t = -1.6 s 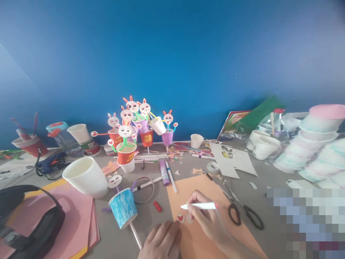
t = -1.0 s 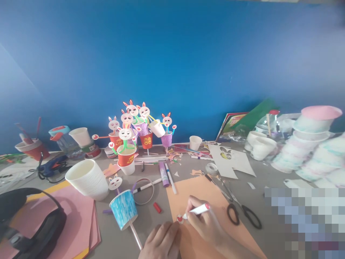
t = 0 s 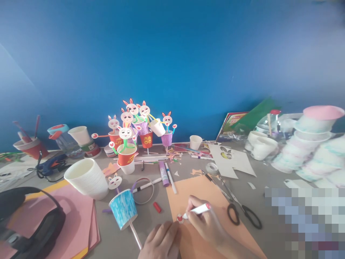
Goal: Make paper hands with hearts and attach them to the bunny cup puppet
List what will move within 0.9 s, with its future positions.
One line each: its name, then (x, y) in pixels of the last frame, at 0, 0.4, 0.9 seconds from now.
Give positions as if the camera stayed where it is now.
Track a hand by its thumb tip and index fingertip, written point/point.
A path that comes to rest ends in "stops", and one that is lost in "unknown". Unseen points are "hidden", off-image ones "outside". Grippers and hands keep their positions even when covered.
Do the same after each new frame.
right hand: (187, 212)/(193, 218) (187, 212)/(193, 218) (190, 206)/(193, 211)

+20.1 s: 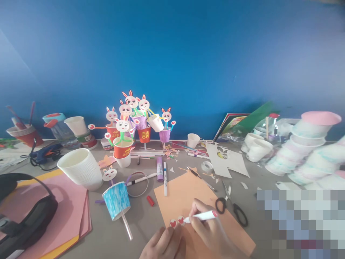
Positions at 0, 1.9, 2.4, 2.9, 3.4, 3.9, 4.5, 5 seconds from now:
white marker with red tip: (202, 217) (199, 218) (209, 201) (209, 198) (204, 197) (201, 211) (195, 211) (187, 192)
red marker cap: (151, 201) (151, 201) (151, 201) (151, 201) (158, 206) (167, 214) (170, 221) (178, 190)
right hand: (191, 215)/(197, 223) (187, 217)/(195, 225) (199, 194)/(198, 199) (201, 192)/(193, 196) (195, 194)/(193, 200) (189, 205)/(189, 215) (180, 209)/(184, 217) (179, 190)/(177, 198)

